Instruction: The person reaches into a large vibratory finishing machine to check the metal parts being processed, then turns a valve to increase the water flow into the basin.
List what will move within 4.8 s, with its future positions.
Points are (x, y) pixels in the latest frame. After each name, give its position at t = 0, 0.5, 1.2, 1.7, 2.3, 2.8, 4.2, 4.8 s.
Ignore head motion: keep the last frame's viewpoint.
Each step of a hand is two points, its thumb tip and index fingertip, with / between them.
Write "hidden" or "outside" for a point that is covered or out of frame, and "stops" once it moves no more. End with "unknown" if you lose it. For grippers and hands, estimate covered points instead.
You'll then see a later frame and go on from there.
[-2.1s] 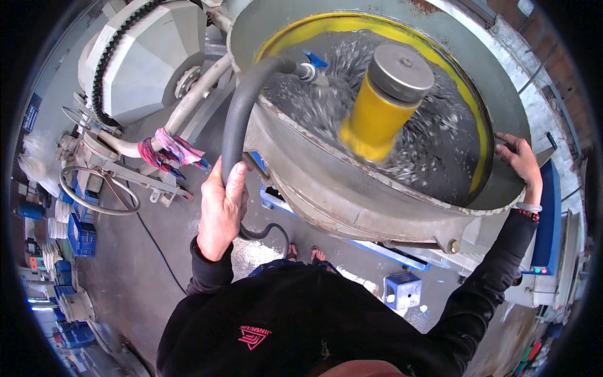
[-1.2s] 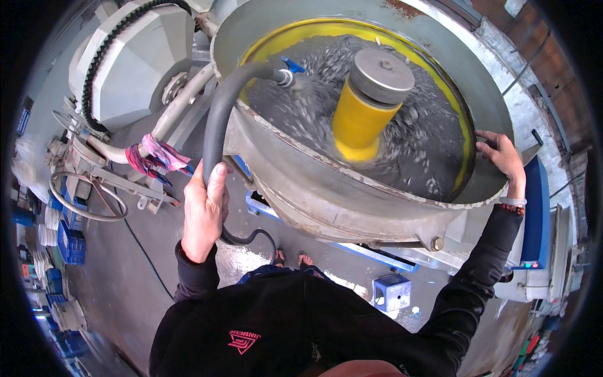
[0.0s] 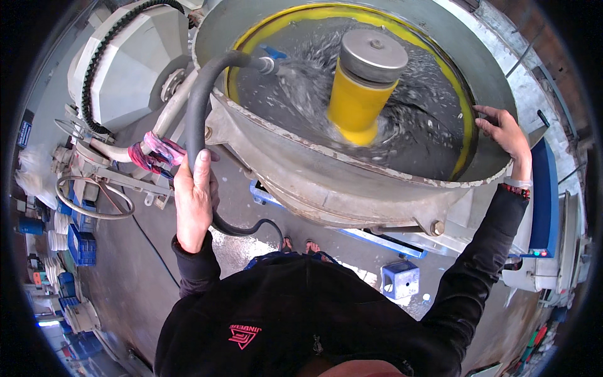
dark gray water hose with blue valve: (196, 118) (196, 120) (196, 123) (195, 122) (194, 120) (193, 120) (194, 120) (182, 88)
right hand: (479, 121)/(476, 106) (477, 122)/(474, 108) (477, 124)/(474, 110) (477, 125)/(474, 110) (478, 123)/(476, 108) (478, 123)/(475, 108) (477, 120)/(475, 106) (281, 23)/(269, 4)

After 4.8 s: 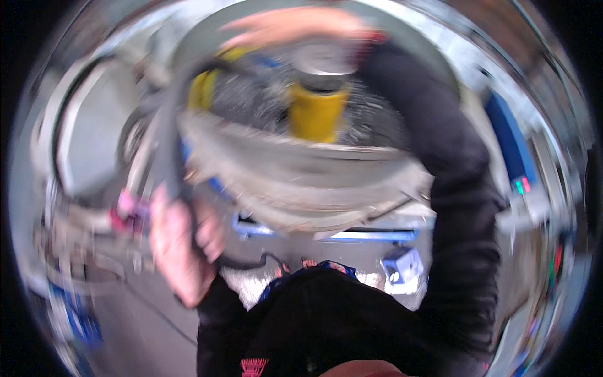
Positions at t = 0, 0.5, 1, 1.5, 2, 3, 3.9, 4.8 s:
dark gray water hose with blue valve: (168, 132) (109, 140) (121, 188) (109, 168) (106, 194) (95, 156) (88, 116) (82, 112)
left hand: (167, 206)/(182, 184) (125, 221)/(128, 187) (136, 266)/(146, 213) (135, 291)/(137, 234) (161, 314)/(146, 251) (123, 272)/(115, 219) (71, 192)/(93, 162) (73, 181)/(92, 151)
right hand: (238, 60)/(218, 47) (188, 89)/(188, 85) (224, 80)/(221, 73) (274, 28)/(268, 20) (235, 66)/(222, 57) (224, 59)/(224, 56) (193, 49)/(205, 41) (186, 39)/(191, 28)

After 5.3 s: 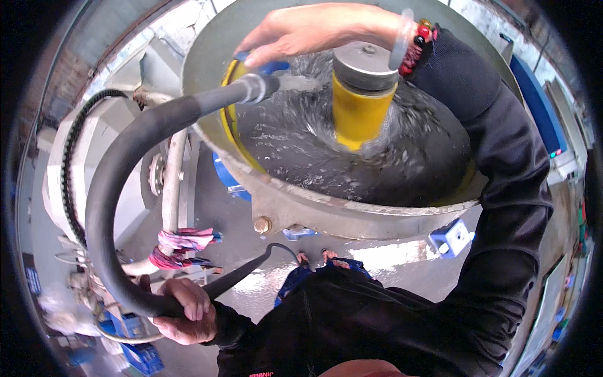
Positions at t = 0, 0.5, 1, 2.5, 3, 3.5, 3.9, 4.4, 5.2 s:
dark gray water hose with blue valve: (110, 170) (96, 182) (212, 175) (284, 148) (183, 109) (117, 315) (210, 284) hidden hidden
left hand: (153, 324)/(133, 264) (153, 328)/(131, 268) (186, 349)/(188, 295) (172, 316)/(152, 264) (131, 333)/(114, 310) (98, 316)/(97, 318) (134, 280)/(133, 286) (382, 278)/(382, 274) (538, 257)/(533, 253)
right hand: (250, 64)/(243, 53) (271, 20)/(251, 11) (253, 57)/(246, 48) (236, 69)/(239, 63) (91, 62)/(101, 51) (38, 162)/(50, 131) unknown

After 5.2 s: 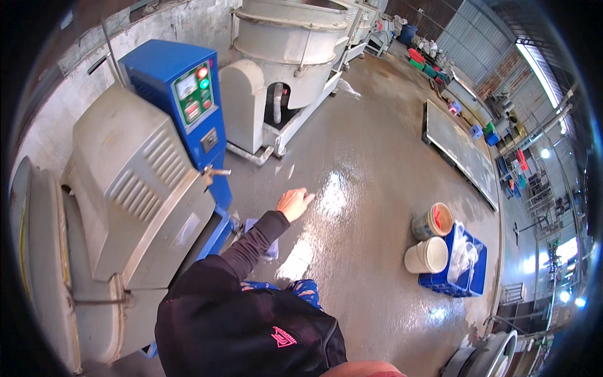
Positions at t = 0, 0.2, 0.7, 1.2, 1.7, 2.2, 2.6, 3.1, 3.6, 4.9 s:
red drain valve lever: (285, 92) (285, 92) (285, 92) (278, 114) (285, 109) (292, 104) stops
left hand: (315, 196)/(305, 197) (330, 122)/(324, 118) (292, 88)/(290, 92) (282, 117)/(278, 121) (275, 128)/(272, 131) (305, 153)/(305, 157) (347, 250)/(347, 258) (316, 289)/(315, 292) (313, 279)/(314, 281) (346, 160)/(344, 164)
right hand: (349, 341)/(344, 345) (364, 276)/(361, 282) (415, 131)/(412, 131) (398, 111)/(396, 110) (412, 130)/(411, 130) (420, 122)/(418, 118) (375, 110)/(369, 109) (338, 165)/(334, 167) (300, 205)/(298, 206) (436, 183)/(433, 183)

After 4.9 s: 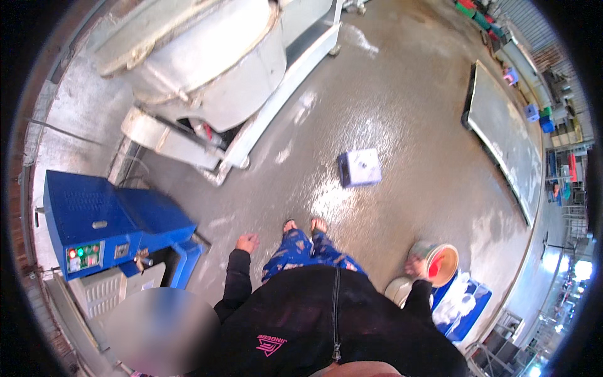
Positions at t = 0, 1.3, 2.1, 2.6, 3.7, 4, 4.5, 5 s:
left hand: (256, 235)/(258, 235) (281, 182)/(282, 185) (303, 197)/(298, 200) (289, 183)/(286, 186) (101, 70)/(95, 81) stops
right hand: (411, 259)/(409, 255) (418, 209)/(415, 209) (416, 112)/(416, 116) (388, 9)/(383, 5) outside outside outside outside

